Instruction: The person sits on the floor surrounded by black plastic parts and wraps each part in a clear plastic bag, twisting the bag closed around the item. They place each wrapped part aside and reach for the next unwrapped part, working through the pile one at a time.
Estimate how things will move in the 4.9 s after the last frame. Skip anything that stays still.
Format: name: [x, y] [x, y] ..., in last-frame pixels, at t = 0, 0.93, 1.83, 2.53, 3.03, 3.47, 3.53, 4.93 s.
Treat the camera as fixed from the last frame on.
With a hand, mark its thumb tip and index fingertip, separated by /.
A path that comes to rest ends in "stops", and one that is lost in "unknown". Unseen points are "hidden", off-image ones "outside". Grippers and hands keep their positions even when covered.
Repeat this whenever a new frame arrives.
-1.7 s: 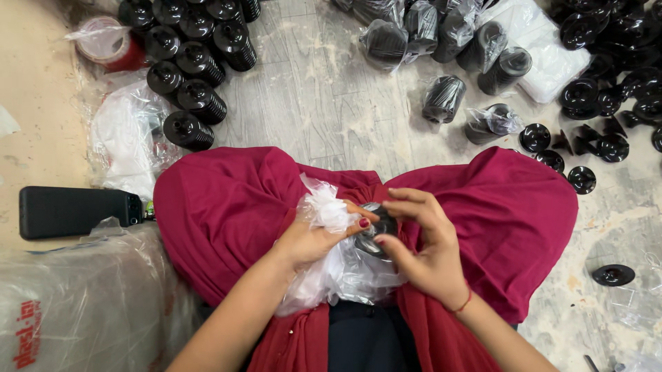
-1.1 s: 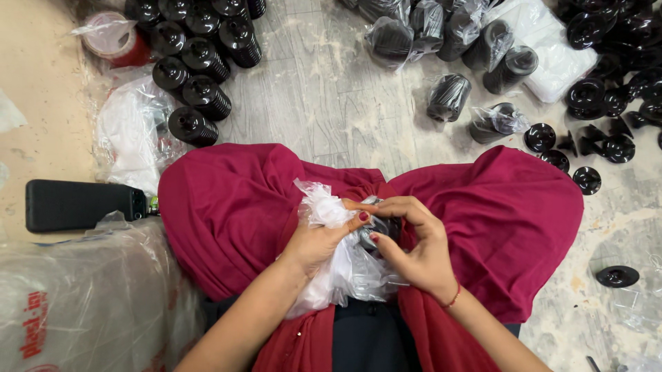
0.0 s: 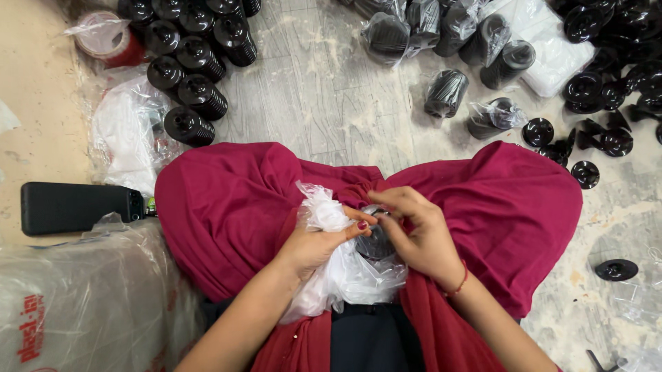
bunch of clear plastic bags: [326, 253] [322, 248] [295, 237] [289, 238] [303, 241] [291, 249] [286, 248] [308, 247]
bagged stack of black plastic discs: [375, 238] [376, 235] [377, 241] [374, 242] [363, 238] [361, 237] [361, 239] [355, 226]
left hand: [362, 225]/[369, 221] [353, 230]/[355, 223] [348, 236]/[349, 220] [350, 232]/[358, 212] [334, 230]/[344, 215] [345, 243]/[345, 214] [340, 245]/[347, 211] [341, 209]/[345, 215]
right hand: [383, 220]/[376, 200] [366, 245]/[366, 214] [370, 228]/[363, 223] [373, 219]/[366, 219] [371, 218]/[365, 212] [369, 215]/[364, 210] [367, 217]/[363, 213] [377, 217]/[374, 220]

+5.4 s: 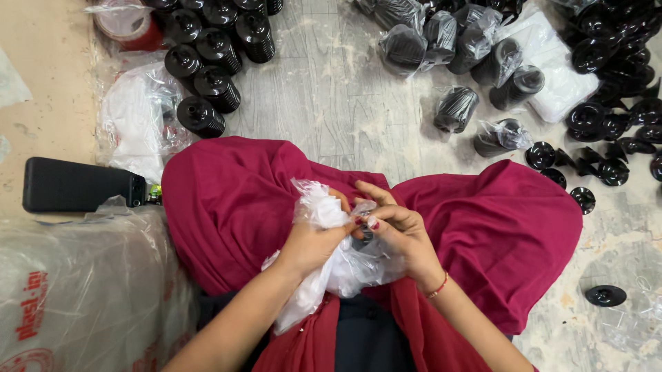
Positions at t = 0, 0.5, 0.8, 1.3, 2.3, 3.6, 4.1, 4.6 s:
bunch of clear plastic bags: [321, 250] [323, 257] [318, 259] [317, 259] [316, 260] [279, 231] [291, 232] [291, 229]
bagged stack of black plastic discs: [364, 231] [370, 244] [368, 236] [364, 237] [374, 247] [359, 238] [360, 243] [363, 248]
left hand: [356, 219]/[349, 209] [359, 239]/[363, 219] [354, 236]/[361, 231] [351, 228]/[359, 223] [354, 240]/[363, 230] [338, 231]/[340, 227] [354, 250]/[357, 246] [356, 249]/[354, 254]
right hand: [375, 225]/[366, 225] [364, 231]/[357, 225] [375, 207]/[360, 191] [373, 221]/[370, 213] [370, 246]/[360, 238] [371, 243]/[367, 239] stops

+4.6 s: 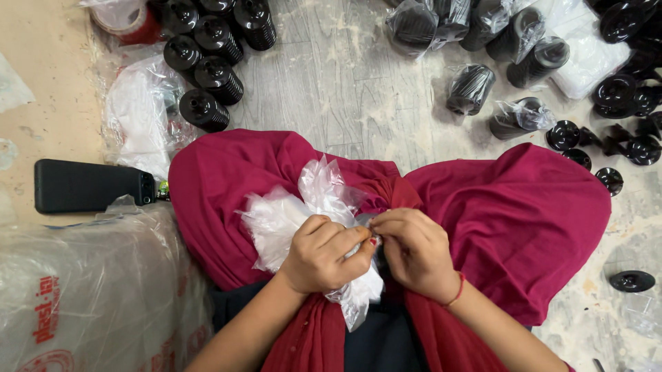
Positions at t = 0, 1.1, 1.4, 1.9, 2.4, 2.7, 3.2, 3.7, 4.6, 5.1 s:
bunch of clear plastic bags: [300, 222] [302, 220] [300, 220] [301, 219] [306, 230] [305, 227] [292, 220] [295, 221] [309, 248] [299, 244]
bagged stack of black plastic discs: [374, 240] [377, 238] [381, 240] [382, 239] [387, 247] [388, 253] [383, 240] [383, 239] [370, 248] [358, 251]
left hand: [367, 241]/[365, 247] [368, 242]/[368, 249] [364, 241]/[364, 248] [364, 233]/[367, 228] [369, 237]/[369, 237] [371, 238]/[367, 242] [356, 244]/[359, 241] [359, 244]/[357, 238] [367, 241]/[369, 223] [349, 233]/[357, 229]
right hand: [387, 232]/[381, 227] [387, 233]/[381, 228] [393, 235]/[386, 225] [379, 247]/[378, 229] [392, 258]/[393, 258] [394, 238]/[387, 207] [416, 223]/[405, 213] [407, 231]/[406, 226] [382, 231]/[381, 231] [369, 226]/[364, 216]

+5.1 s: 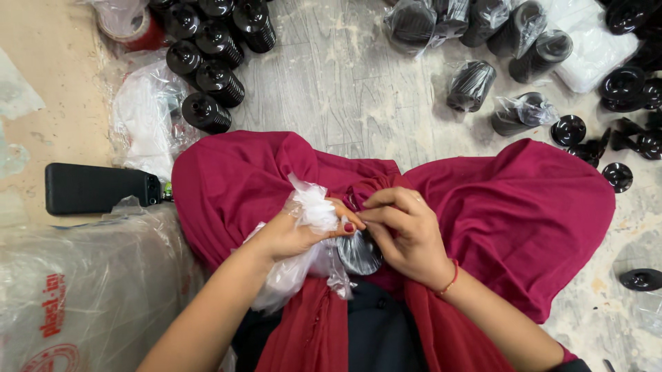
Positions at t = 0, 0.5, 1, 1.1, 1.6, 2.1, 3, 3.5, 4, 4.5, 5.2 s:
bunch of clear plastic bags: [300, 243] [307, 246] [254, 252] [253, 246] [266, 229] [269, 224] [371, 203] [362, 149] [412, 167] [384, 154] [353, 199]
bagged stack of black plastic discs: [360, 250] [365, 252] [348, 262] [346, 265] [352, 261] [357, 258] [437, 57] stops
stack of black plastic discs: [254, 26] [254, 26] [254, 26] [254, 26] [254, 26] [254, 26] [254, 26] [254, 26] [273, 40] [382, 57] [373, 115]
left hand: [349, 232]/[357, 228] [344, 233]/[348, 223] [323, 236]/[328, 224] [326, 233]/[328, 221] [337, 233]/[336, 230] [341, 230]/[340, 229] [331, 128]/[352, 122] [353, 106]/[358, 111] [402, 113]/[396, 134] [377, 108]/[379, 117] [354, 151]/[367, 118]
right hand: [369, 225]/[364, 215] [354, 243]/[352, 220] [351, 247]/[350, 226] [355, 238]/[348, 223] [357, 231]/[352, 223] [361, 227]/[359, 222] [369, 227]/[359, 197] [363, 111]/[360, 78] [284, 54]/[284, 35] [393, 74]/[391, 54] [389, 153]/[385, 125]

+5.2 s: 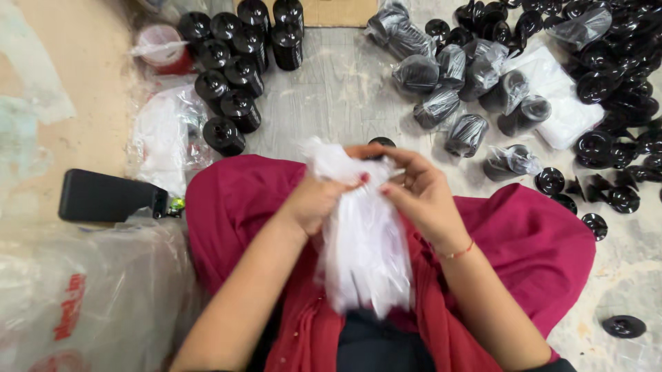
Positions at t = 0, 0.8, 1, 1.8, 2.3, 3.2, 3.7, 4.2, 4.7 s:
bunch of clear plastic bags: [357, 227] [360, 241] [363, 244] [366, 217] [363, 213] [330, 246] [339, 245] [327, 238] [332, 248]
stack of black plastic discs: [382, 145] [382, 145] [382, 145] [382, 145] [381, 170] [424, 221] [440, 224] [424, 232] [418, 230]
single clear plastic bag: hidden [387, 199] [389, 198] [392, 182] [382, 185] [406, 237] [419, 215] [401, 238] [401, 245]
left hand: [361, 182]/[375, 153] [360, 188]/[355, 175] [356, 180]/[367, 175] [359, 174]/[355, 178] [360, 187]/[351, 180] [381, 252]/[384, 240] [371, 252]/[392, 224] [372, 256]/[368, 250] [375, 262]/[370, 243]
right hand: [392, 187]/[389, 161] [417, 190]/[414, 187] [423, 187]/[419, 186] [407, 163]/[419, 163] [398, 173]/[396, 169] [430, 248]/[434, 244] [432, 256]/[433, 250] [434, 255]/[438, 218] [433, 268]/[432, 254]

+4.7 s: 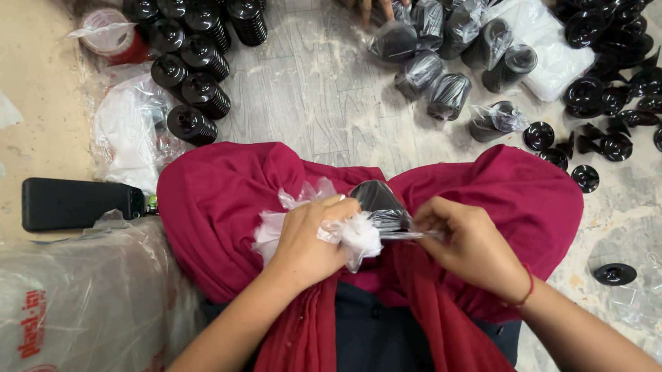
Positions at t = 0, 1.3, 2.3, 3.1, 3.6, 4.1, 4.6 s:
bunch of clear plastic bags: [316, 229] [329, 230] [334, 249] [320, 250] [322, 259] [322, 258] [319, 250]
stack of black plastic discs: [380, 209] [378, 231] [389, 259] [378, 254] [380, 241] [366, 257] [365, 249]
single clear plastic bag: [385, 219] [386, 216] [387, 257] [379, 250] [379, 233] [369, 248] [368, 238]
left hand: [360, 239]/[353, 221] [375, 211]/[391, 204] [370, 249]/[376, 231] [366, 231]/[376, 225] [360, 244]/[372, 226] [371, 246]/[378, 235] [358, 229]/[365, 221]
right hand: [419, 238]/[417, 225] [398, 183]/[398, 179] [386, 236]/[373, 232] [395, 224]/[393, 220] [382, 238]/[387, 213] [386, 233]/[376, 224] [373, 243]/[365, 236]

